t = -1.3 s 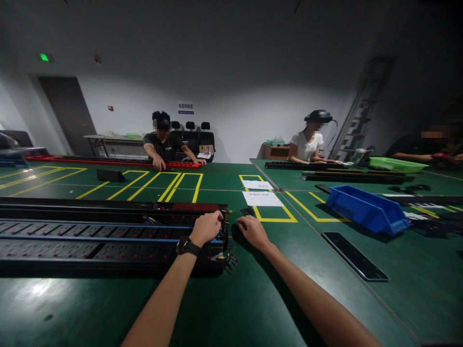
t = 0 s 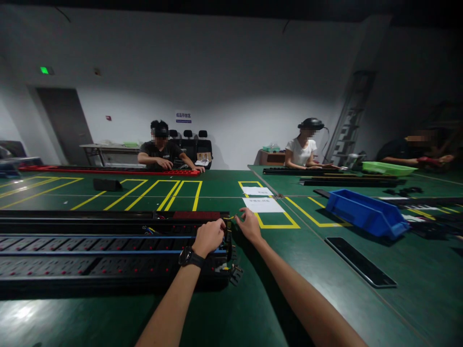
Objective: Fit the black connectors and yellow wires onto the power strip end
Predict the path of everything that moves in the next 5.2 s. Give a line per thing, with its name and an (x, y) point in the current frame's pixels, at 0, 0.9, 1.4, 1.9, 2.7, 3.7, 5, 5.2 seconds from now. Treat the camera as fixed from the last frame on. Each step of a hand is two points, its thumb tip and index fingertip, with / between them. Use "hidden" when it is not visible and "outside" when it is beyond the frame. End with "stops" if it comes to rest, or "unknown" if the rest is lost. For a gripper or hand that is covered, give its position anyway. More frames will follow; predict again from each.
black connector with yellow wire: hidden (251, 216) (240, 217) (237, 218) (233, 221) (239, 220) stops
gray-black terminal connector: (236, 276) (236, 276) (236, 276) (236, 276) (236, 276) (236, 276) (264, 239) (266, 234)
right hand: (238, 218)/(239, 213) (254, 220)/(253, 216) (244, 219)/(242, 217) (241, 222)/(239, 218) (236, 223)/(235, 224) (239, 226)/(241, 217) (269, 235)/(272, 239) (273, 231)/(280, 239)

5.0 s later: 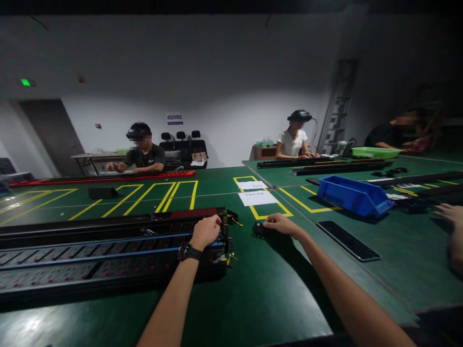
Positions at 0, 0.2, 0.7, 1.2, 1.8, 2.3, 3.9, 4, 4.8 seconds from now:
flat black connector cover: hidden hidden hidden (240, 251) (239, 250) (236, 253) (272, 219) stops
right hand: (263, 225)/(266, 229) (267, 221)/(274, 227) (240, 244)/(240, 241) (240, 267)/(231, 255) (237, 260)/(226, 259) (239, 260)/(222, 259) (275, 211)/(275, 215) (276, 212)/(278, 216) (221, 237)/(222, 239)

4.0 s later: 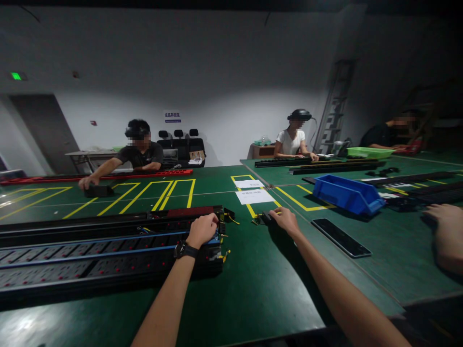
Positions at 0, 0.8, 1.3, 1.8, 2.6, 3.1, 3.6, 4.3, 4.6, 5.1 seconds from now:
small black connector with yellow wire: hidden hidden hidden (225, 228) (227, 232) (234, 230) (229, 235) (235, 242) stops
right hand: (272, 211)/(274, 215) (218, 235)/(218, 238) (218, 232)/(217, 232) (235, 232)/(226, 230) (224, 237)/(221, 235) (234, 232)/(231, 235) (228, 239)/(220, 237) (242, 238)/(239, 239) (244, 238)/(239, 240) (240, 247)/(235, 248)

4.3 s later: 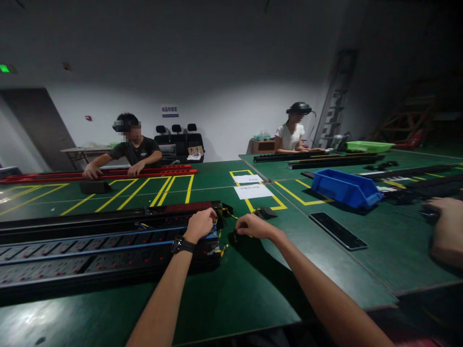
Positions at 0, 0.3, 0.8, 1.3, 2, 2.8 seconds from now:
right hand: (239, 232)/(236, 233) (241, 232)/(236, 234) (237, 241)/(232, 243) (236, 235)/(230, 234) (242, 233)/(240, 231) (239, 230)/(242, 234)

